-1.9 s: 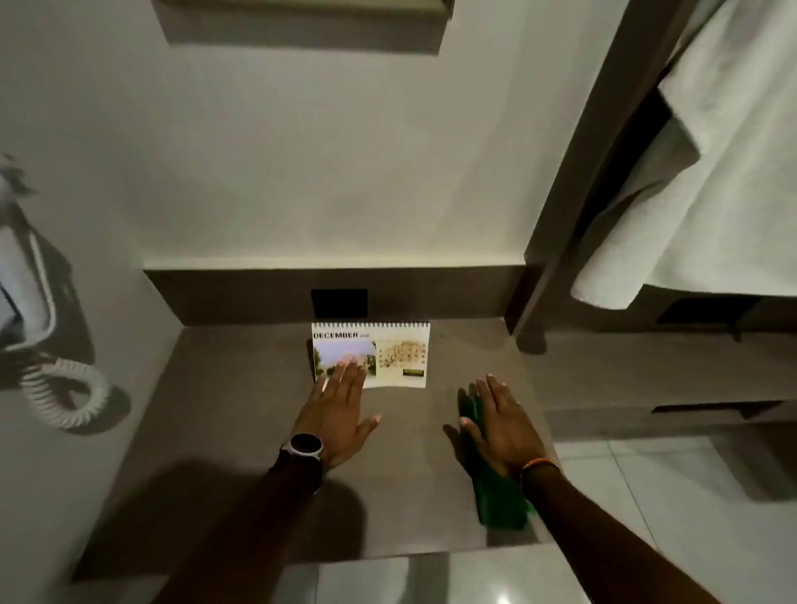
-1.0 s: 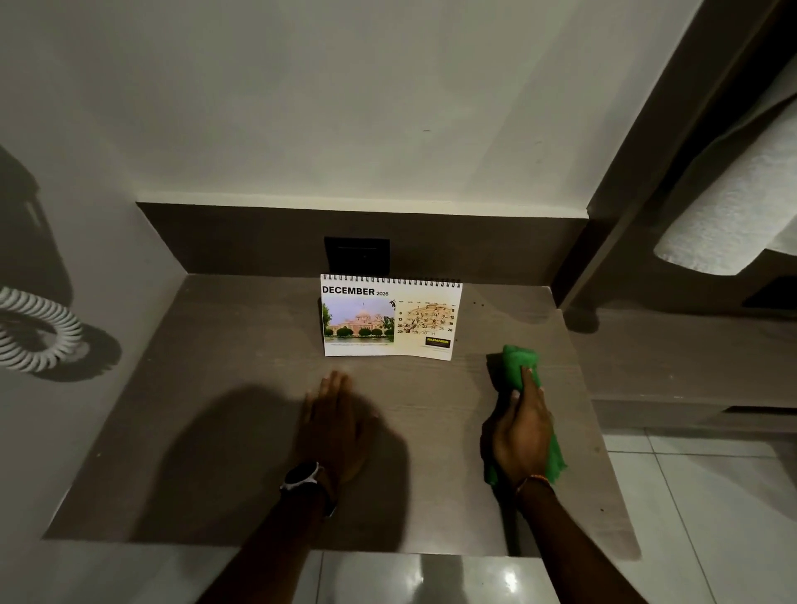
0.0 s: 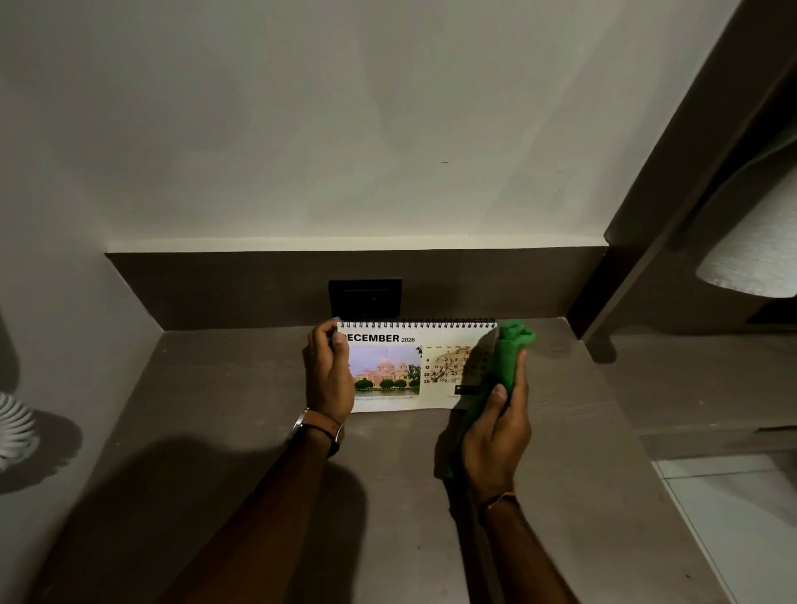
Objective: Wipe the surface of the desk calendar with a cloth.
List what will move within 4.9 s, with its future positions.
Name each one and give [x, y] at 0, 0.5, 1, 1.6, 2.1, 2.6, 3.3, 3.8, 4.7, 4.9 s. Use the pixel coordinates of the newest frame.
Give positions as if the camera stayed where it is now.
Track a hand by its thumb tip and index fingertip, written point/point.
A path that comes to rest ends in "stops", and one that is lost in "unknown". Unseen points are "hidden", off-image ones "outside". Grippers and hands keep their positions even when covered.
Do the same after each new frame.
spiral-bound desk calendar: [417, 366] [416, 345] [417, 342] [427, 344] [426, 342] [449, 326] [445, 331] [433, 329] [414, 332] [418, 353]
green cleaning cloth: [496, 384] [445, 376] [457, 356] [475, 353] [466, 345] [435, 339] [426, 335] [476, 323] [451, 338] [409, 364]
left hand: [339, 334]/[342, 324] [343, 322]/[335, 315] [345, 318]/[354, 318] [355, 315]/[362, 315] [350, 307]/[368, 318] [367, 290]/[375, 293] [363, 308]/[372, 294] [350, 306]/[364, 302] [335, 302]/[345, 293] [335, 315]/[357, 321]
right hand: [502, 385]/[525, 355] [408, 389]/[416, 346] [462, 373]/[483, 317] [463, 354]/[472, 321] [419, 362]/[448, 318] [400, 372]/[400, 315] [381, 366]/[370, 311] [446, 360]/[440, 290] [424, 372]/[419, 306] [361, 411]/[347, 358]

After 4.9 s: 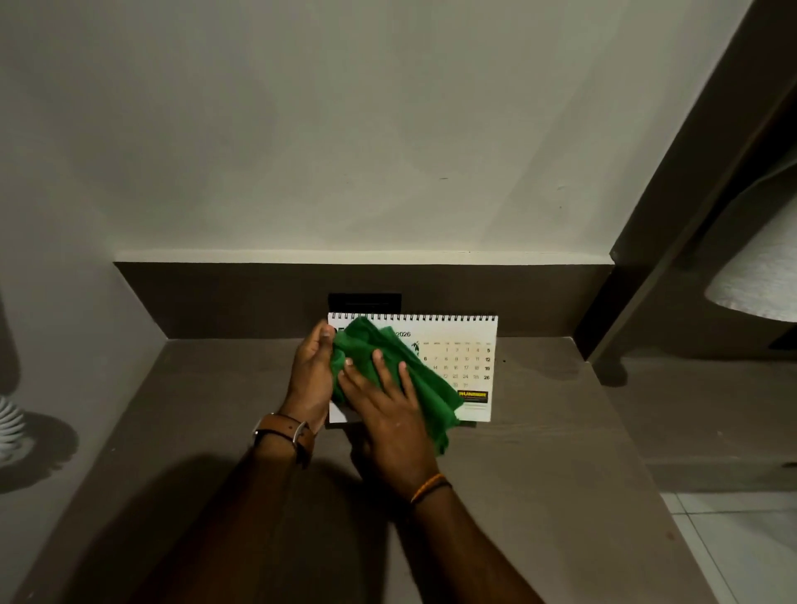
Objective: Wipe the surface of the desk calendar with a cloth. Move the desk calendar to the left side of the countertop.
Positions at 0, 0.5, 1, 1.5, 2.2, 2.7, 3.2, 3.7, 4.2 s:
spiral-bound desk calendar: [412, 369] [402, 365] [394, 365] [386, 366] [394, 384] [396, 389] [398, 399] [390, 388] [301, 382]
green cleaning cloth: [398, 380] [438, 377] [444, 407] [439, 381] [586, 472] [586, 504] stops
left hand: [330, 328]/[351, 334] [329, 347]/[348, 345] [321, 346]/[337, 341] [310, 350]/[327, 346] [315, 346]/[334, 344] [316, 358]/[330, 345] [310, 374]/[316, 356] [303, 375]/[303, 360] [222, 385]/[211, 367]
right hand: [352, 427]/[339, 371] [419, 411]/[415, 343] [428, 441]/[403, 402] [420, 411]/[417, 344] [544, 458]/[539, 445] [466, 396]/[470, 377] [468, 380]/[472, 404] [467, 357]/[457, 374] [364, 343]/[362, 364]

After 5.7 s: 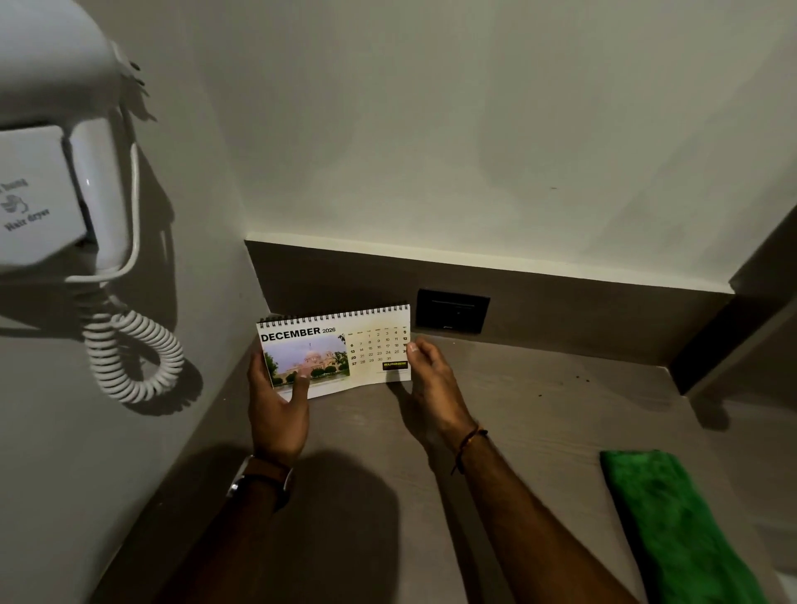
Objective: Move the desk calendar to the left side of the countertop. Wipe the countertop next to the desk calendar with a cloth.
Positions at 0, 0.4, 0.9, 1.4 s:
green cleaning cloth: [676, 529] [676, 529] [716, 548] [773, 596]
left hand: [305, 373]/[264, 344] [300, 394]/[253, 374] [507, 451]/[481, 397] [525, 480]/[487, 422]
right hand: [407, 354]/[402, 348] [440, 373]/[457, 354] [630, 525]/[637, 480] [651, 529]/[677, 496]

